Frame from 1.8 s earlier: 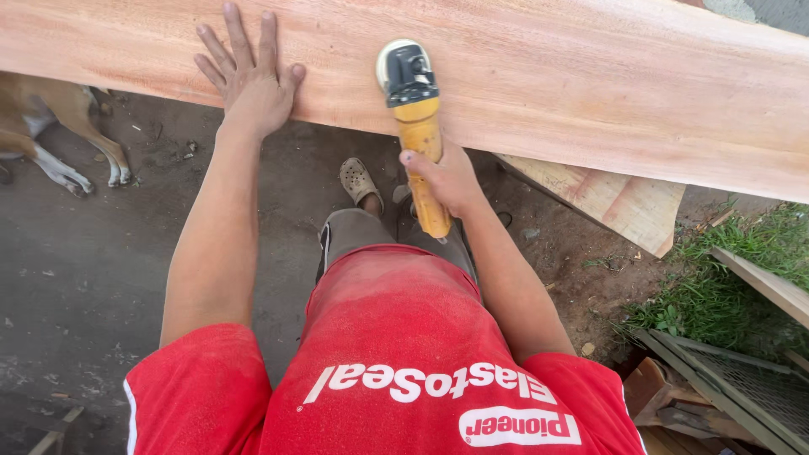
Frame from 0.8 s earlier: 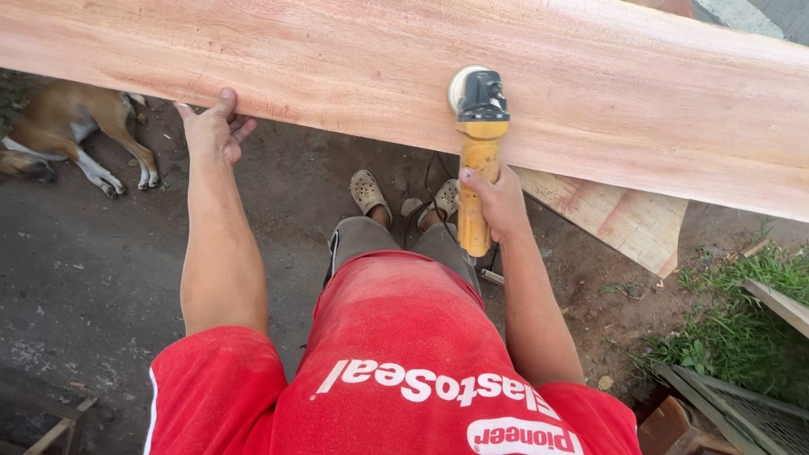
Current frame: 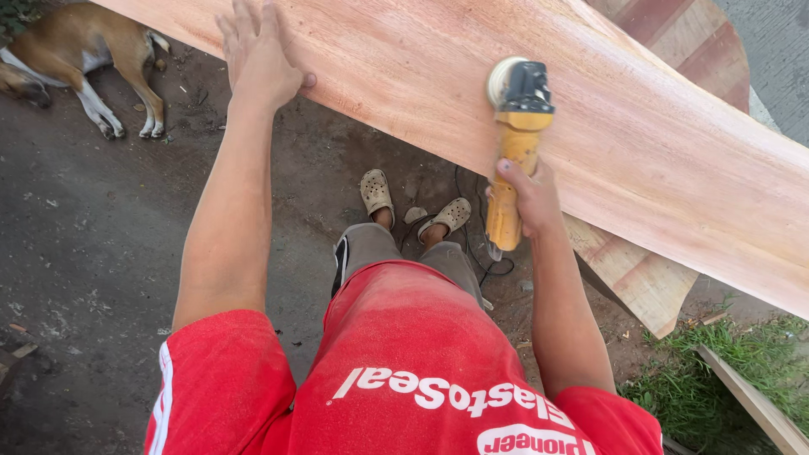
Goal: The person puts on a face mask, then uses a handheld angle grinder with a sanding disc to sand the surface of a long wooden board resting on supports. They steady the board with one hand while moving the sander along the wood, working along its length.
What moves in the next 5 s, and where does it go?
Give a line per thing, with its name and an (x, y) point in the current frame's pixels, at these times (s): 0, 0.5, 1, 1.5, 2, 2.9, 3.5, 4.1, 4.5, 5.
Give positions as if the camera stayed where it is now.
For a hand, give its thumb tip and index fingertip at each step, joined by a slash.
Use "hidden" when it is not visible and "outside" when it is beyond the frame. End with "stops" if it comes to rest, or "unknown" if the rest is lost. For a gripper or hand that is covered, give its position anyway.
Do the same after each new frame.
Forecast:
yellow and black angle grinder with sanding disc: (517, 147) (472, 92) (544, 136) (479, 67) (517, 74) (680, 163) (463, 61) (543, 81) (624, 124) (679, 172)
left hand: (316, 78)/outside (323, 93)/outside (326, 85)/outside (327, 85)/outside (327, 86)/outside (323, 84)/outside (323, 90)/outside (321, 98)/(289, 6) (314, 94)/outside (319, 83)/outside
right hand: (497, 158)/(500, 153) (451, 104)/(457, 104) (526, 138)/(524, 139) (451, 61)/(456, 64) (493, 66)/(496, 73) (670, 157)/(656, 158) (442, 58)/(443, 65) (524, 79)/(522, 88) (611, 120)/(602, 126) (677, 165)/(656, 172)

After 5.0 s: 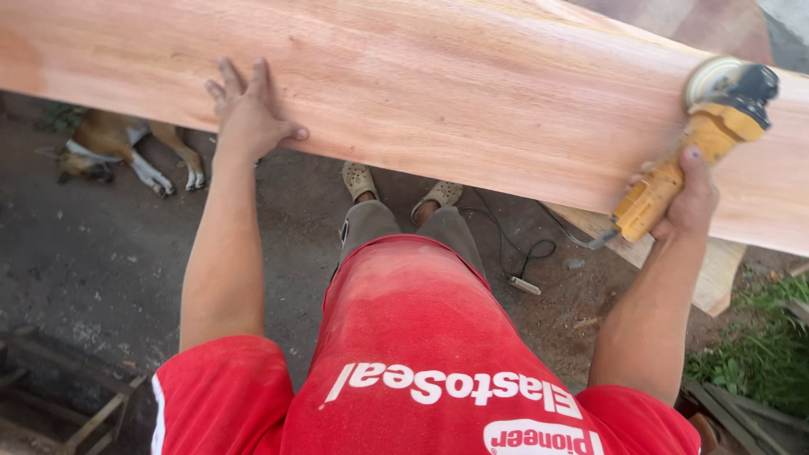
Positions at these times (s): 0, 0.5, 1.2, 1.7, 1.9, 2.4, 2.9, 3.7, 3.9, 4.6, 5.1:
yellow and black angle grinder with sanding disc: (698, 147) (479, 132) (350, 100) (423, 112) (335, 80) (344, 81) (251, 48) (473, 94) (378, 92) (482, 108) (569, 115)
left hand: (313, 137)/(259, 49) (276, 82)/(241, 23) (213, 50)/outside (214, 48)/outside (212, 45)/outside (212, 42)/outside (209, 39)/outside (208, 43)/outside (207, 40)/outside (385, 69)/outside (383, 65)/outside
right hand: (692, 141)/(673, 148) (462, 140)/(464, 141) (328, 104)/(343, 107) (406, 111)/(412, 115) (309, 79)/(325, 85) (321, 80)/(337, 84) (217, 46)/(246, 46) (452, 84)/(461, 95) (351, 93)/(364, 98) (462, 106)/(467, 112) (551, 117)/(549, 120)

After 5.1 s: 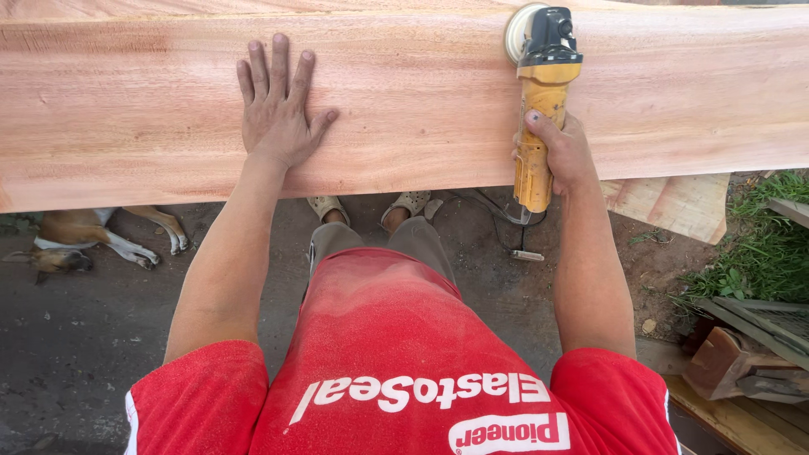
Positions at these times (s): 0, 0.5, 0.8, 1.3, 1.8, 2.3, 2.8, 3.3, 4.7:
yellow and black angle grinder with sanding disc: (542, 102) (510, 121) (505, 104) (517, 100) (575, 94) (530, 157) (292, 207) (267, 217) (400, 220)
left hand: (351, 99)/(319, 28) (357, 93)/(309, 20) (355, 89)/(308, 17) (337, 73)/(281, 7) (334, 76)/(285, 18) (325, 80)/(292, 24) (57, 160)/outside outside (232, 138)/(143, 51)
right hand: (526, 109)/(524, 111) (487, 128)/(487, 122) (485, 114)/(486, 105) (496, 107)/(493, 103) (552, 101)/(552, 102) (517, 163)/(514, 151) (273, 221)/(283, 210) (248, 231)/(264, 218) (380, 227)/(389, 217)

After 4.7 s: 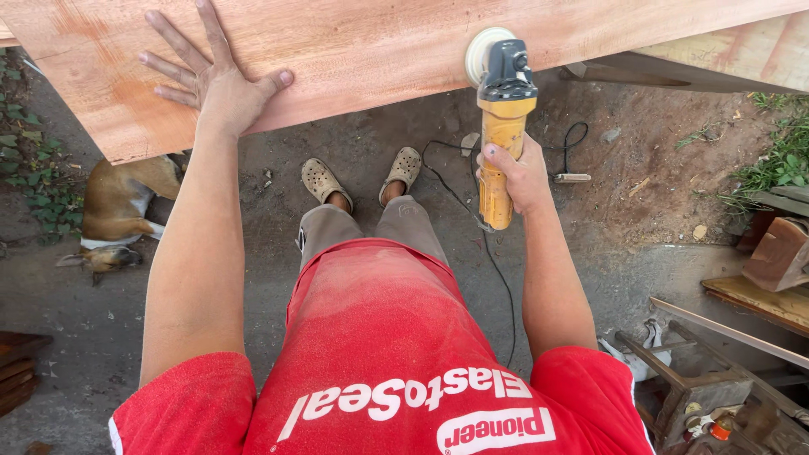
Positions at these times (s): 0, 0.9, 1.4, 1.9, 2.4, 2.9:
yellow and black angle grinder with sanding disc: (503, 130) (566, 115) (489, 147) (612, 106) (456, 121) (626, 81)
right hand: (484, 142)/(485, 132) (547, 114)/(540, 115) (475, 160)/(475, 146) (599, 99)/(588, 103) (438, 135)/(444, 118) (608, 80)/(598, 82)

